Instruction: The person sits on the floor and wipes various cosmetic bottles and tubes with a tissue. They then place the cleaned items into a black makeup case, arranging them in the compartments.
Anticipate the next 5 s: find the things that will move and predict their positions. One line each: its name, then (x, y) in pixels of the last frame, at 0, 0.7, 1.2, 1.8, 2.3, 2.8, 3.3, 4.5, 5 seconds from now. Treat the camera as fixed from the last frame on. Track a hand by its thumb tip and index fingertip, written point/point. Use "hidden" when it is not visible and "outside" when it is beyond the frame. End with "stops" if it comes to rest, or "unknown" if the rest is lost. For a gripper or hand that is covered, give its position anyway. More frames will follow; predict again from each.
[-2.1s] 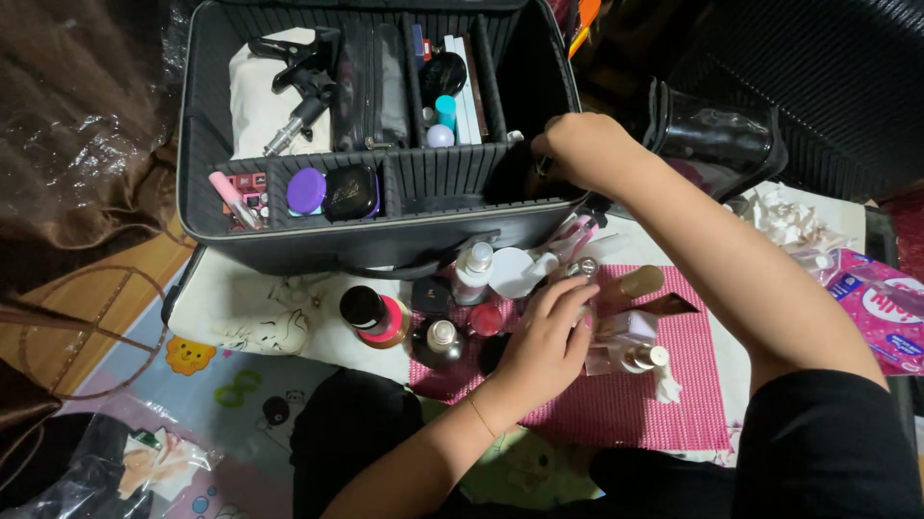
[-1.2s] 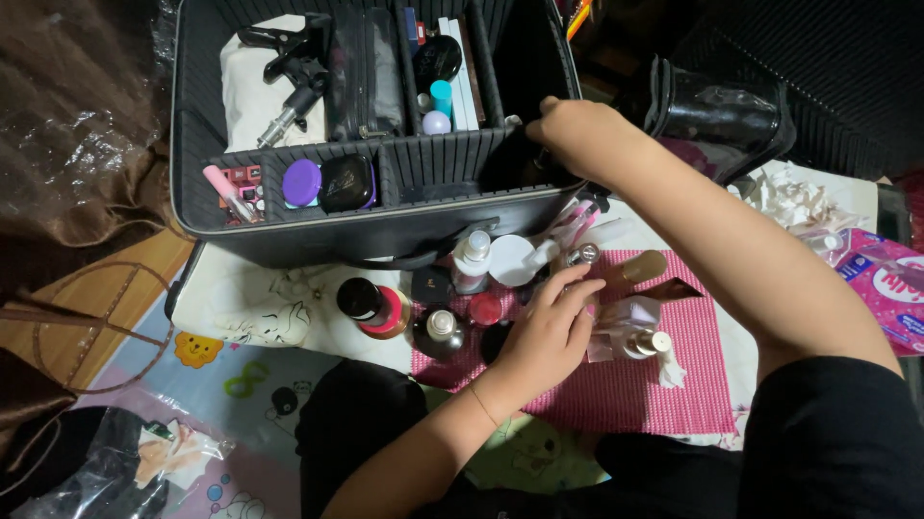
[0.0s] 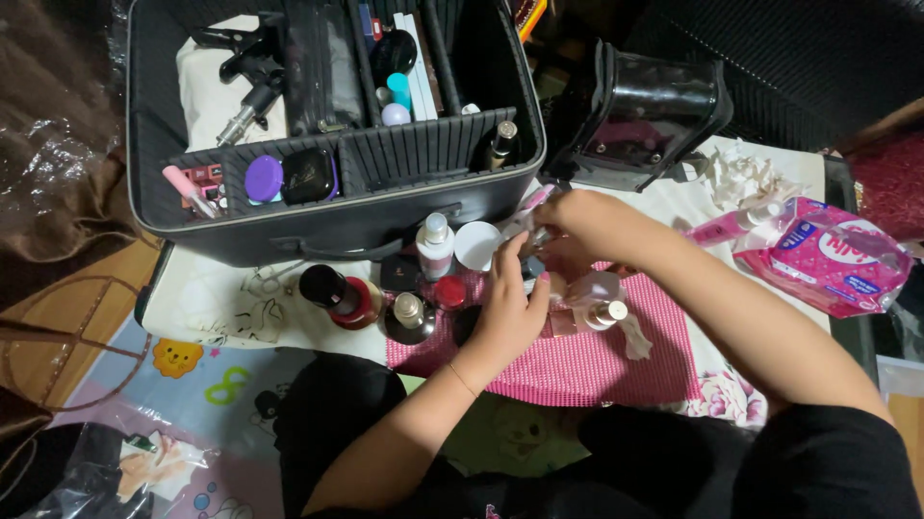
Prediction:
foundation bottle with silver cap: (537, 238) (498, 143) (503, 158) (495, 163) (516, 160) stops
square foundation bottle with dark red cap: (562, 320) (562, 320) (562, 320) (562, 320) (562, 320) (562, 320) (567, 328) (513, 146) (480, 136)
left hand: (545, 276)/(528, 231) (541, 282)/(522, 233) (540, 281)/(526, 237) (537, 283)/(528, 239) (541, 285)/(529, 240) (560, 329)/(546, 267) (540, 328)/(553, 295) (546, 312)/(537, 287) (546, 315)/(537, 289)
right hand: (547, 253)/(539, 229) (529, 146)/(508, 114) (530, 160)/(504, 161) (523, 153)/(498, 159) (576, 180)/(547, 168) (667, 267)/(644, 244) (588, 379)/(584, 310) (522, 161)/(527, 104) (495, 150)/(472, 115)

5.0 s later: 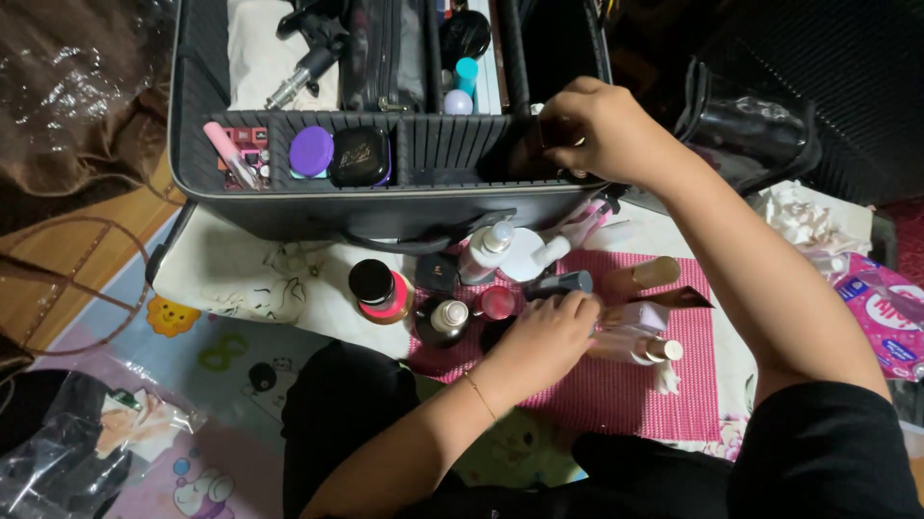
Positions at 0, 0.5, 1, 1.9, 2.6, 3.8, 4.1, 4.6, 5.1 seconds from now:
square foundation bottle with dark red cap: (549, 138) (531, 160) (537, 158) (551, 153) stops
small bottle with black cap: hidden hidden hidden (578, 322) (588, 330) (553, 158) (540, 160) (538, 163) (554, 169)
left hand: (589, 337)/(585, 308) (584, 336)/(587, 302) (581, 336)/(585, 307) (563, 342)/(568, 301) (564, 348)/(588, 310) (600, 333)/(605, 281) (608, 329)/(621, 291) stops
right hand: (564, 156)/(547, 116) (552, 161)/(536, 142) (556, 147)/(549, 147) (632, 359)/(606, 287) (593, 363)/(595, 327) (576, 165)/(558, 142) (562, 172)/(541, 173) (563, 165)/(537, 176) (676, 249)/(659, 230)

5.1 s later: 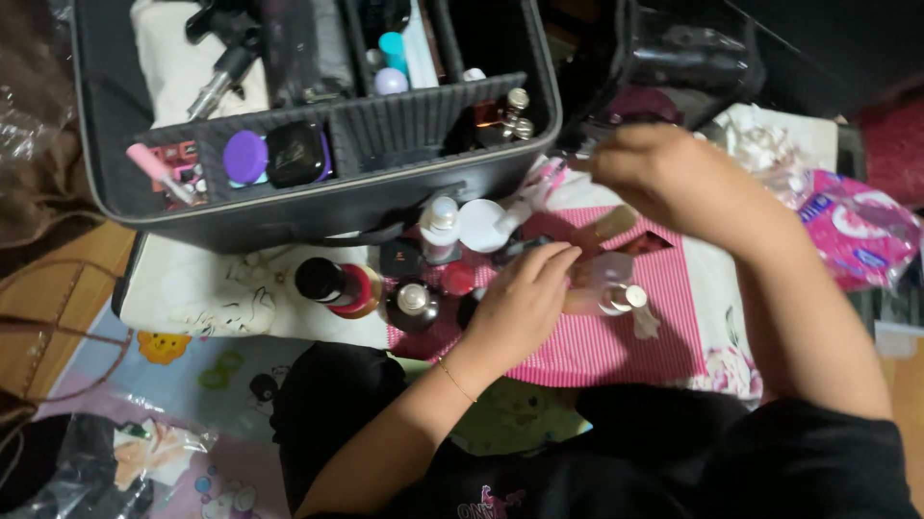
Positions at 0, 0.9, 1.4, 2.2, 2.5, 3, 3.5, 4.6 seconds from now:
square foundation bottle with dark red cap: (487, 117) (487, 117) (487, 117) (487, 117) (489, 113) (493, 106) (498, 100) (493, 55)
beige cylindrical bottle with cream cap: (605, 228) (605, 228) (609, 215) (464, 83) (455, 108) stops
left hand: (565, 281)/(575, 247) (609, 318)/(608, 273) (608, 315)/(608, 260) (600, 307)/(587, 260) (600, 306)/(588, 258) (595, 306)/(592, 257) (594, 307)/(594, 262) (588, 302)/(602, 269)
right hand: (616, 191)/(597, 174) (649, 241)/(667, 205) (606, 231)/(619, 190) (478, 87)/(469, 39) (475, 116)/(445, 83) (510, 99)/(482, 83) (507, 106)/(499, 90) (520, 58)/outside

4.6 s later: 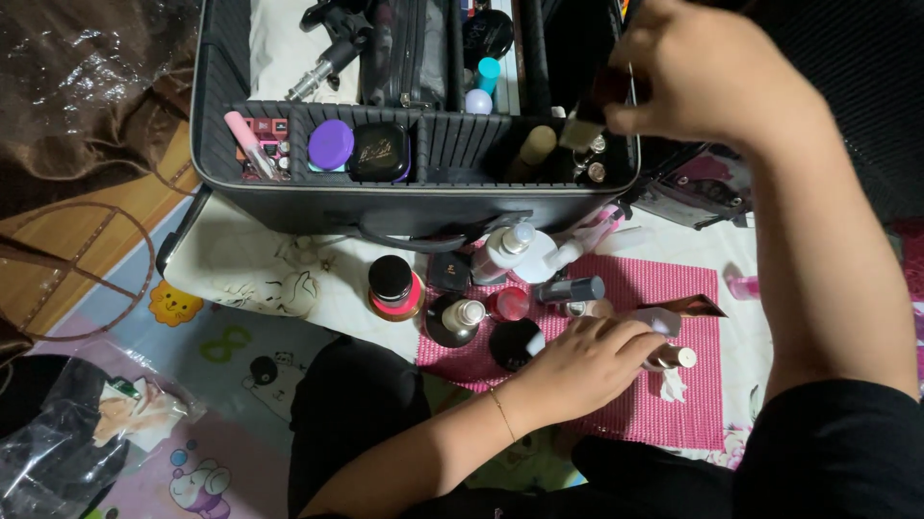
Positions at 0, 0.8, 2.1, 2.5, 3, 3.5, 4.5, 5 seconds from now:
square foundation bottle with dark red cap: (595, 110) (509, 154) (505, 162) stops
beige cylindrical bottle with cream cap: (531, 153) hidden (552, 152) (558, 159) (568, 153) (568, 153) hidden hidden
square glass bottle with lilac cap: (655, 321) (655, 321) (655, 321) (655, 321) (655, 321) (660, 322) (593, 130) (541, 139)
left hand: (637, 361)/(659, 332) (635, 361)/(657, 334) (633, 362)/(654, 333) (624, 350)/(644, 316) (616, 346)/(633, 311) (610, 343)/(644, 315) (606, 345)/(631, 310) (605, 348)/(624, 328)
right hand: (621, 118)/(624, 60) (531, 149)/(524, 131) (578, 159)/(547, 164) (589, 158)/(563, 166) (723, 319)/(719, 274) (679, 358)/(672, 309) (616, 122)/(617, 68) (540, 157)/(527, 122)

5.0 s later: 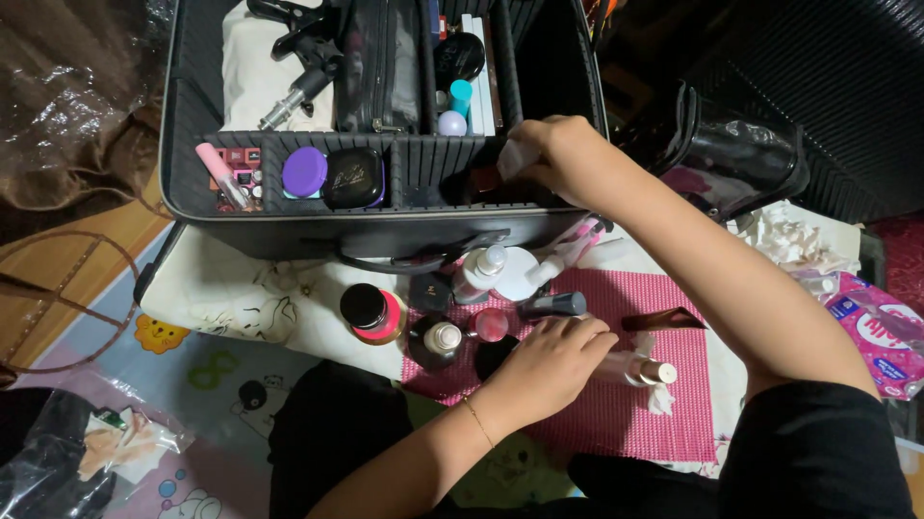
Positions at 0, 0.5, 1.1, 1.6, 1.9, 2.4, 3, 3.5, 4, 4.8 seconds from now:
square glass bottle with lilac cap: (517, 159) (507, 164) (494, 175) (502, 184) (502, 186) hidden hidden hidden hidden (513, 179)
left hand: (589, 360)/(607, 340) (591, 363)/(606, 346) (598, 368)/(606, 353) (597, 368)/(602, 358) (594, 367)/(600, 357) (593, 368)/(598, 362) (590, 372)/(595, 366) (581, 376)/(591, 371) (589, 373)/(595, 365) (623, 388)/(648, 349)
right hand: (517, 176)/(503, 143) (523, 171)/(509, 160) (497, 185)/(476, 177) (525, 185)/(493, 200) (524, 187)/(506, 202) (505, 186)/(489, 193) (521, 192)/(514, 197) (498, 198)/(497, 199) (504, 194)/(503, 199) (730, 367)/(724, 338)

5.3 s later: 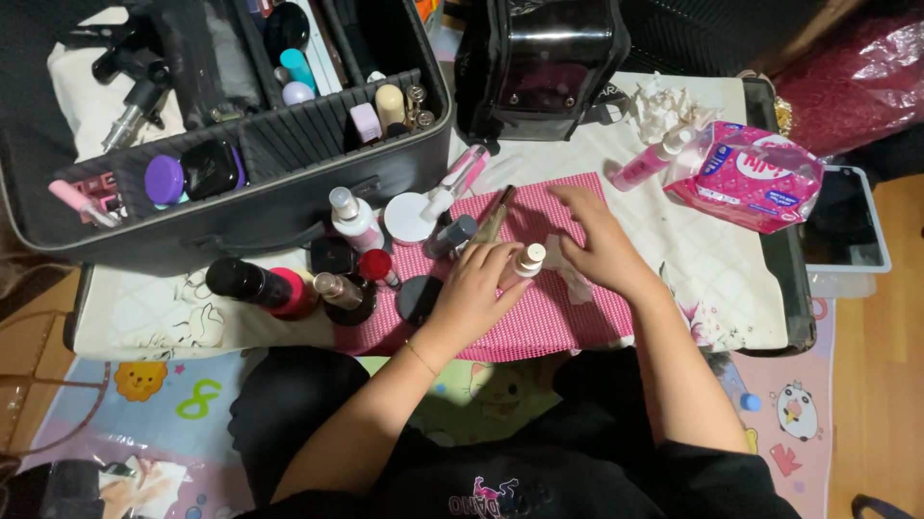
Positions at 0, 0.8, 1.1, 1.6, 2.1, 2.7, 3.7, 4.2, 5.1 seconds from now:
bronze cosmetic tube: (495, 216) (519, 198) (527, 209) (533, 202) (534, 206) (528, 204) (523, 200) (525, 69) (341, 122)
left hand: (527, 286)/(521, 245) (515, 283)/(506, 236) (511, 283)/(495, 227) (501, 283)/(483, 233) (482, 302)/(488, 276) (429, 256)/(439, 225) (475, 245)/(478, 208) (492, 253)/(494, 225) (473, 252)/(483, 228)
right hand: (563, 240)/(548, 185) (510, 220)/(514, 210) (511, 237)/(516, 227) (519, 236)/(522, 220) (523, 243)/(523, 216) (578, 220)/(564, 182) (508, 227)/(518, 211) (516, 84)/(510, 47) (344, 130)/(327, 123)

